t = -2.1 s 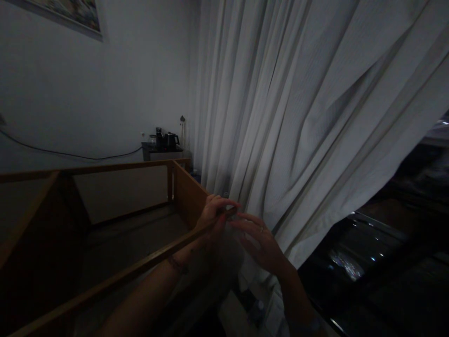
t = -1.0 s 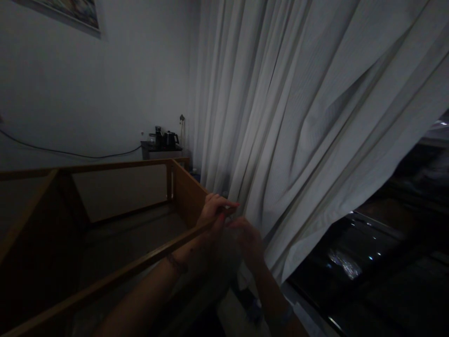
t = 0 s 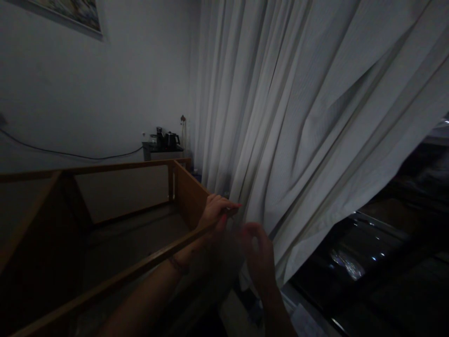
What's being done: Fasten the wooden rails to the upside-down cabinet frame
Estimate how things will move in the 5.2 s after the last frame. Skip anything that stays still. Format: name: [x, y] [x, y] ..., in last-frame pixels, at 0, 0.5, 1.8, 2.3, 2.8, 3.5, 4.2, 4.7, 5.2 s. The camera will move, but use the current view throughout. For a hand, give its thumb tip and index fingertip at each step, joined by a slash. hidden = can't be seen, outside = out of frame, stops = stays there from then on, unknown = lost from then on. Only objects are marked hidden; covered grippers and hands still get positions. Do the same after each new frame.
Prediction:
right hand: [242, 229]/[240, 232] [243, 230]/[240, 245] [240, 232]/[232, 225] [248, 222]/[234, 228] [249, 219]/[242, 216] [247, 227]/[249, 234] [241, 227]/[239, 235] [237, 240]/[232, 230] [237, 239]/[233, 232]

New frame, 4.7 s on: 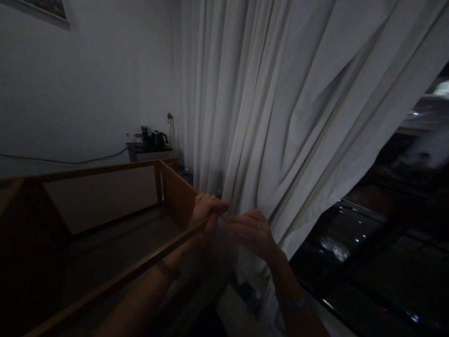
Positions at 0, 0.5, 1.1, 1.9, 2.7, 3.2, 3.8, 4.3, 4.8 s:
small metal hex key: [224, 220] [222, 222] [224, 225] [222, 226] [221, 223] [222, 225] [231, 222] [233, 223] [228, 225]
left hand: [218, 213]/[225, 210] [218, 214]/[225, 210] [217, 213]/[226, 209] [219, 216]/[223, 208] [219, 212]/[214, 212] unknown
right hand: [228, 238]/[222, 228] [228, 237]/[224, 230] [230, 237]/[224, 230] [229, 238]/[219, 231] [229, 237]/[220, 230] [240, 223]/[224, 229] [243, 219]/[238, 215] [236, 225]/[236, 225] [233, 227]/[237, 242]

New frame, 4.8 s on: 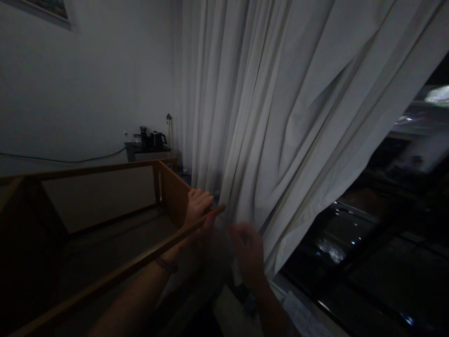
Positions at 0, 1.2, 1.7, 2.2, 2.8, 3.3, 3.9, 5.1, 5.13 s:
right hand: [230, 225]/[233, 240] [228, 226]/[234, 229] [219, 236]/[227, 224] [222, 231]/[226, 227] [238, 213]/[229, 229] [234, 226]/[230, 221] [232, 223]/[217, 248] [236, 216]/[229, 224] [236, 218]/[230, 221]

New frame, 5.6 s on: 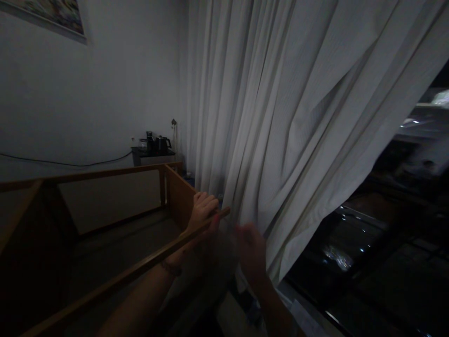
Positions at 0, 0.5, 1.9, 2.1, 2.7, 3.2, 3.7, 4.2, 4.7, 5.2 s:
right hand: [236, 226]/[236, 238] [237, 227]/[232, 229] [233, 237]/[228, 230] [232, 232]/[229, 231] [237, 228]/[235, 223] [234, 227]/[234, 238] [242, 231]/[232, 225] [232, 236]/[226, 231] [241, 222]/[229, 230] [233, 227]/[232, 224]

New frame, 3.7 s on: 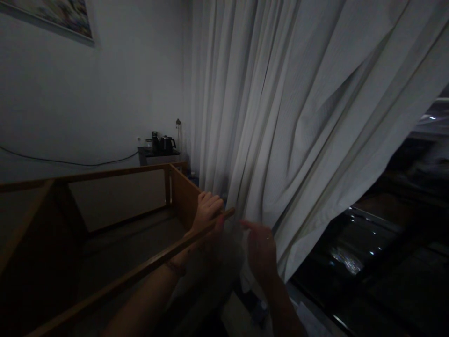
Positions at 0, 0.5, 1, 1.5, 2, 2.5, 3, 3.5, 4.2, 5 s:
small metal hex key: [239, 224] [232, 227] [231, 226] [235, 227] [232, 229] [235, 225] [229, 225] [233, 224] [229, 225] [232, 228]
right hand: [248, 233]/[238, 226] [237, 237]/[231, 232] [247, 224]/[235, 232] [239, 228]/[238, 225] [244, 226]/[239, 248] [240, 228]/[237, 228] [237, 236]/[228, 226] [241, 233]/[235, 228] [242, 231]/[228, 229] [240, 232]/[236, 228]

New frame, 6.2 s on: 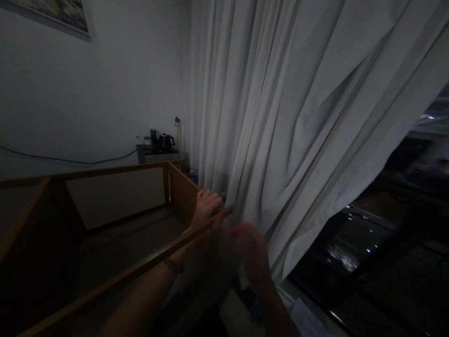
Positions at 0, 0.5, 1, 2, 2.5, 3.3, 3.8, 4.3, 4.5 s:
right hand: [240, 228]/[228, 234] [240, 226]/[235, 223] [252, 222]/[237, 222] [236, 235]/[223, 232] [246, 221]/[237, 223] [248, 224]/[232, 225] [238, 233]/[228, 220] [237, 240]/[234, 220] [235, 240]/[232, 221]

